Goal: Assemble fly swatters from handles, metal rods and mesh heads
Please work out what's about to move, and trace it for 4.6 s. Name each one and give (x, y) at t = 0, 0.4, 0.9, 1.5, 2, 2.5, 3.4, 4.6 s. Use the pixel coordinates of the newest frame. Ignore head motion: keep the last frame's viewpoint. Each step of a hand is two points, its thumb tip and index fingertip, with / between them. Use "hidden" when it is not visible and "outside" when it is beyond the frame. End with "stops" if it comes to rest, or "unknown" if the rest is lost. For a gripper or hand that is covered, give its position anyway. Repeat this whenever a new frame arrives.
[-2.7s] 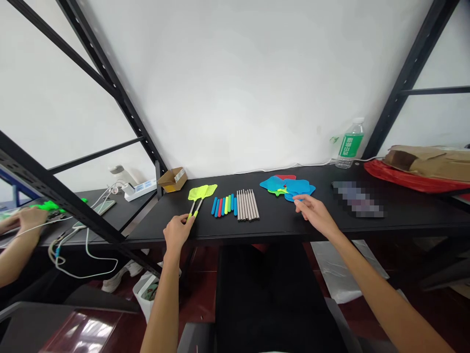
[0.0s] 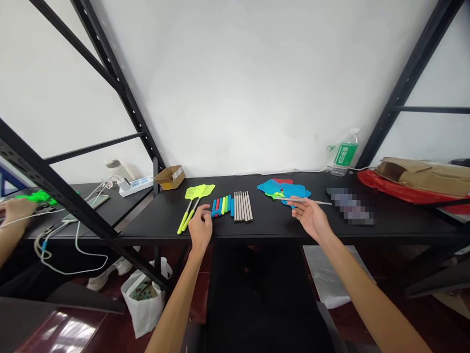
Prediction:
blue plastic handle: (205, 215) (233, 215) (240, 223) (239, 222) (244, 229) (243, 225) (240, 228) (238, 226)
metal rod: (308, 201) (300, 204) (298, 204) (295, 204) (287, 211) (279, 213) (275, 219) (272, 219)
left hand: (205, 215)/(210, 206) (230, 215)/(236, 207) (240, 221)/(246, 217) (239, 221)/(244, 218) (249, 229)/(251, 226) (245, 226)/(248, 223) stops
right hand: (303, 198)/(294, 199) (298, 201)/(298, 203) (297, 201)/(296, 203) (302, 198)/(292, 202) (292, 205)/(292, 207) (292, 205)/(284, 209) (286, 214)/(280, 215) (283, 218)/(278, 219)

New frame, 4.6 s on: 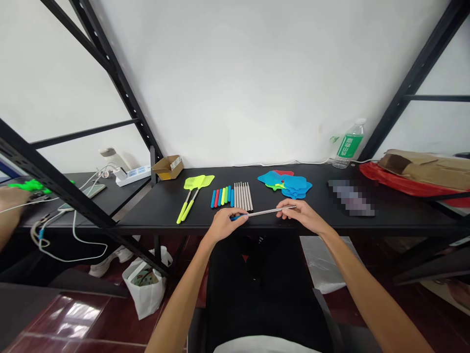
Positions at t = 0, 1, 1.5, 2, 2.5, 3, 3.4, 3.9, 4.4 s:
right hand: (283, 209)/(277, 210) (289, 200)/(288, 202) (290, 200)/(287, 198) (288, 201)/(287, 201) (288, 200)/(288, 204) (288, 199)/(285, 197) (286, 201)/(286, 203) (286, 202)/(284, 201) (283, 204)/(284, 209)

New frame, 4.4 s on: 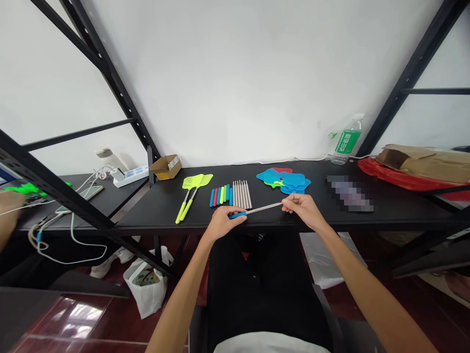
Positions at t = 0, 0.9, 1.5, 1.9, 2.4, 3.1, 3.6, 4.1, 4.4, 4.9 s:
right hand: (283, 201)/(284, 206) (281, 204)/(285, 214) (280, 206)/(281, 209) (278, 207)/(278, 209) (278, 208)/(281, 217) (277, 209)/(280, 215) (276, 211)/(275, 210) (275, 212)/(275, 214) (276, 211)/(277, 217) (276, 210)/(273, 211)

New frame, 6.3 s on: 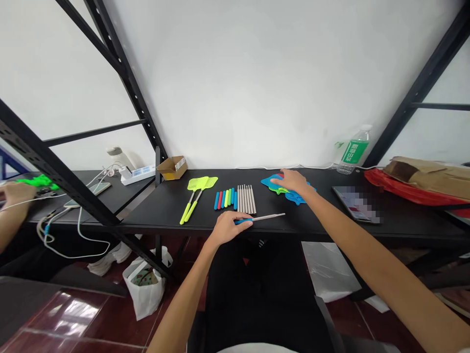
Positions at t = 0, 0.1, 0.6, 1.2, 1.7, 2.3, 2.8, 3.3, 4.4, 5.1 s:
metal rod: (269, 217) (270, 216) (268, 217) (267, 217) (269, 215) (269, 213) (269, 211) (268, 210) (268, 209) (266, 207)
blue mesh swatter head: (272, 182) (272, 182) (269, 180) (282, 174) (302, 206) (301, 206) (304, 205) (303, 205) (321, 194) (306, 199)
right hand: (273, 180)/(281, 173) (271, 183)/(281, 173) (271, 187)/(278, 174) (287, 175)/(292, 165) (304, 208)/(310, 194) (305, 204)/(300, 195) (308, 203)/(302, 196) (308, 202)/(302, 195) (311, 197)/(309, 204) (305, 202)/(305, 207)

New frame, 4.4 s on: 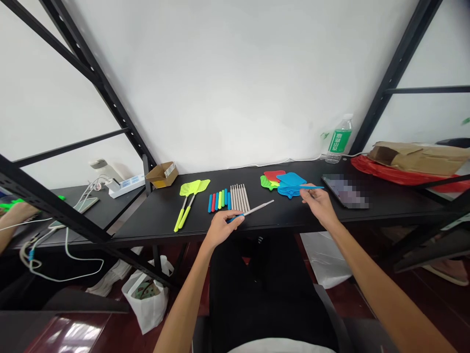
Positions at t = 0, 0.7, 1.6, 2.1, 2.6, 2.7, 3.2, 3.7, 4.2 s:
blue plastic handle: (235, 218) (234, 216) (235, 219) (236, 220) (226, 212) (224, 211) (230, 213) (227, 208) (223, 207)
blue mesh swatter head: (307, 187) (294, 193) (293, 194) (290, 197) (290, 195) (289, 196) (295, 195) (290, 196) (289, 199)
left hand: (244, 217)/(245, 216) (242, 215)/(244, 215) (243, 218)/(243, 215) (244, 221)/(245, 215) (230, 209)/(232, 202) (228, 208)/(230, 201) (232, 207)/(231, 223) (230, 209)/(229, 211) (225, 205)/(225, 215)
right hand: (299, 191)/(299, 197) (295, 196)/(295, 200) (295, 197)/(292, 195) (295, 197)/(292, 195) (296, 198)/(293, 194) (295, 200)/(292, 195) (298, 196)/(297, 189) (301, 197)/(300, 182) (302, 198)/(295, 188)

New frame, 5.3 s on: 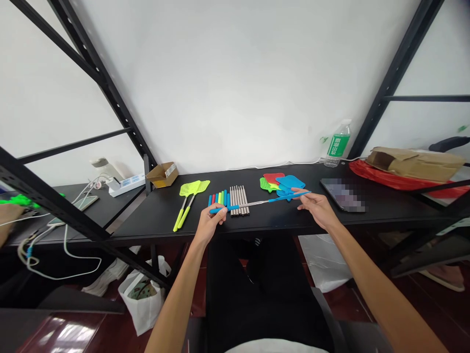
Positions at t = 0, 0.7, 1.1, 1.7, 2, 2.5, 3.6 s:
blue plastic handle: (224, 209) (227, 212) (229, 215) (234, 220) (194, 207) (195, 211) (185, 224)
metal rod: (253, 204) (255, 206) (256, 208) (255, 212) (203, 194) (202, 201) (200, 203)
blue mesh swatter head: (289, 196) (285, 198) (286, 201) (285, 201) (216, 174) (215, 186) (215, 186)
left hand: (227, 210)/(226, 214) (230, 214)/(228, 214) (233, 216)/(230, 217) (239, 219)/(243, 214) (200, 206)/(201, 200) (195, 212)/(195, 208) (212, 213)/(211, 204)
right hand: (300, 198)/(294, 197) (295, 199)/(296, 207) (295, 199)/(300, 208) (294, 198)/(292, 208) (294, 196)/(287, 202) (294, 197)/(287, 202) (246, 200)/(249, 201)

